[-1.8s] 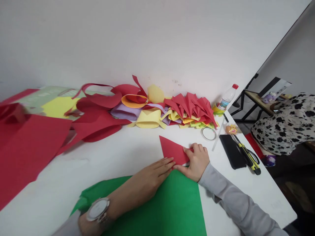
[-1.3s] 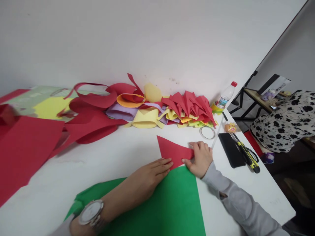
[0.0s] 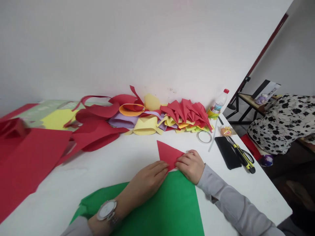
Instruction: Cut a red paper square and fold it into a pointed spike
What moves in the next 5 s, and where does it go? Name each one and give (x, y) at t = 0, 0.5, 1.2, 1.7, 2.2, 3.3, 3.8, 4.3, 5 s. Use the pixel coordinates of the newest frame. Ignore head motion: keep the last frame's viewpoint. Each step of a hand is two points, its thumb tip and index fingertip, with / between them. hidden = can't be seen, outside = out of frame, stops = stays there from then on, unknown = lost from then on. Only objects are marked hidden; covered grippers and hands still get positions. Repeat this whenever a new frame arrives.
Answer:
folded red paper square: (170, 156) (171, 157) (163, 153) (166, 157) (168, 158) (170, 151) (177, 161) (175, 160) (178, 159)
left hand: (166, 174)/(170, 171) (164, 177)/(169, 177) (149, 169)/(158, 168) (159, 177)/(167, 174) (156, 176)/(165, 174) (148, 154)/(147, 154) (160, 160)/(158, 161) (158, 157)/(156, 159) (160, 160)/(159, 160)
right hand: (176, 166)/(174, 165) (170, 172)/(171, 173) (193, 153)/(189, 154) (170, 171)/(169, 171) (177, 167)/(175, 167) (186, 159)/(197, 138) (181, 156)/(185, 160) (182, 157)/(178, 162) (184, 155)/(180, 159)

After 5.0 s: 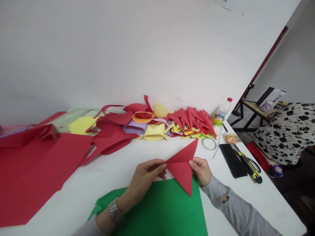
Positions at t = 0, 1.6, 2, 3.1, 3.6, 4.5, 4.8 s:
folded red paper square: (184, 165) (179, 174) (184, 168) (170, 156) (176, 152) (186, 160) (184, 162)
left hand: (168, 165)/(167, 165) (165, 215)/(171, 206) (164, 200)/(180, 189) (155, 174)/(162, 172) (165, 164)/(160, 166) (179, 183)/(175, 185) (180, 181)/(175, 189)

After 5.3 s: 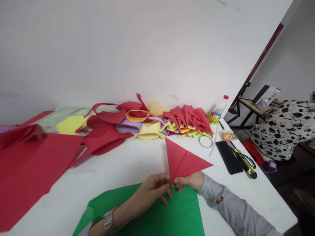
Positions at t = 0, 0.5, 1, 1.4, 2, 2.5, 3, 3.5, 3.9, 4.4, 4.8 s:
folded red paper square: (183, 161) (182, 161) (182, 160) (181, 162) (181, 161) (168, 152) (167, 150) (179, 166) (171, 156) (171, 158) (171, 159)
left hand: (176, 185)/(173, 189) (176, 183)/(172, 190) (177, 186)/(172, 190) (176, 184)/(171, 191) (176, 181)/(170, 191) (164, 172)/(159, 182) (158, 164)/(157, 169) (166, 169)/(163, 172) (175, 155)/(163, 139) (175, 157)/(173, 148) (177, 158)/(174, 145)
right hand: (173, 182)/(173, 186) (172, 182)/(172, 185) (171, 182)/(174, 186) (171, 184)/(172, 185) (173, 182)/(173, 183) (189, 160)/(192, 162) (191, 158)/(189, 164) (187, 167)/(175, 165) (174, 153)/(168, 145) (172, 165)/(170, 148) (172, 167)/(172, 147)

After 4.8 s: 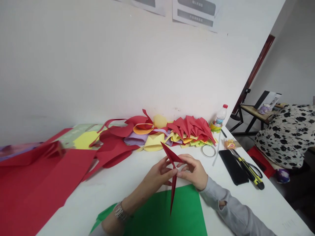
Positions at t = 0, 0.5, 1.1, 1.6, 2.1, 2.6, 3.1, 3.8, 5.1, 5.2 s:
left hand: (180, 168)/(177, 156) (180, 168)/(178, 156) (178, 166)/(178, 156) (178, 166)/(178, 156) (178, 165)/(177, 156) (179, 166)/(178, 158) (179, 168)/(179, 160) (179, 168)/(180, 163) (181, 174)/(173, 156) (181, 174)/(174, 156)
right hand: (175, 177)/(175, 158) (175, 176)/(176, 157) (177, 172)/(174, 160) (176, 172)/(175, 160) (177, 171)/(176, 160) (177, 172)/(176, 164) (177, 173)/(176, 164) (177, 173)/(176, 165) (182, 170)/(179, 153) (181, 169)/(179, 154)

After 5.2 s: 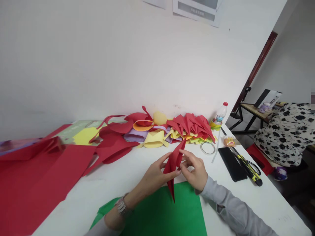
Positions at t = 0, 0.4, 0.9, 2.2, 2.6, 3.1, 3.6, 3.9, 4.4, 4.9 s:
folded red paper square: (173, 166) (173, 167) (173, 166) (175, 169) (169, 163) (170, 166) (172, 166) (178, 166) (172, 179) (173, 178)
left hand: (180, 170)/(174, 153) (180, 174)/(173, 153) (180, 172)/(175, 153) (165, 174)/(173, 148) (163, 160)/(167, 149) (161, 167)/(164, 157) (162, 170)/(163, 158) (159, 156)/(169, 155) (167, 157)/(169, 169) (164, 155)/(166, 167)
right hand: (181, 166)/(178, 151) (176, 168)/(181, 147) (179, 165)/(184, 145) (185, 164)/(181, 151) (182, 160)/(175, 151) (180, 159)/(178, 156) (179, 160)/(177, 153) (181, 158)/(178, 155) (178, 165)/(173, 163) (177, 165)/(174, 162)

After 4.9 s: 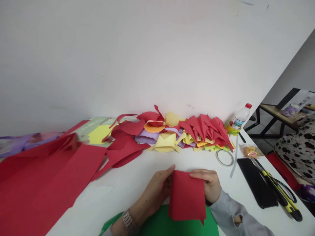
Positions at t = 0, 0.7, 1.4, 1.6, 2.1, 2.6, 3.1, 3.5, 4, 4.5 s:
folded red paper square: (188, 196) (188, 195) (187, 191) (188, 189) (189, 185) (189, 181) (191, 176) (191, 175) (189, 174) (185, 182)
left hand: (178, 166)/(179, 180) (183, 170)/(182, 183) (185, 171)/(185, 177) (186, 174)/(186, 178) (187, 175)/(185, 181) (186, 175)/(184, 182) (184, 174)/(181, 178) (183, 173)/(180, 175) (177, 168)/(177, 168) (178, 176)/(179, 169)
right hand: (193, 179)/(188, 176) (194, 177)/(190, 175) (194, 171)/(192, 175) (195, 169)/(192, 173) (197, 166)/(196, 169) (199, 164)/(198, 166) (201, 161)/(200, 164) (202, 160)/(200, 164) (201, 161)/(199, 164) (196, 170)/(195, 172)

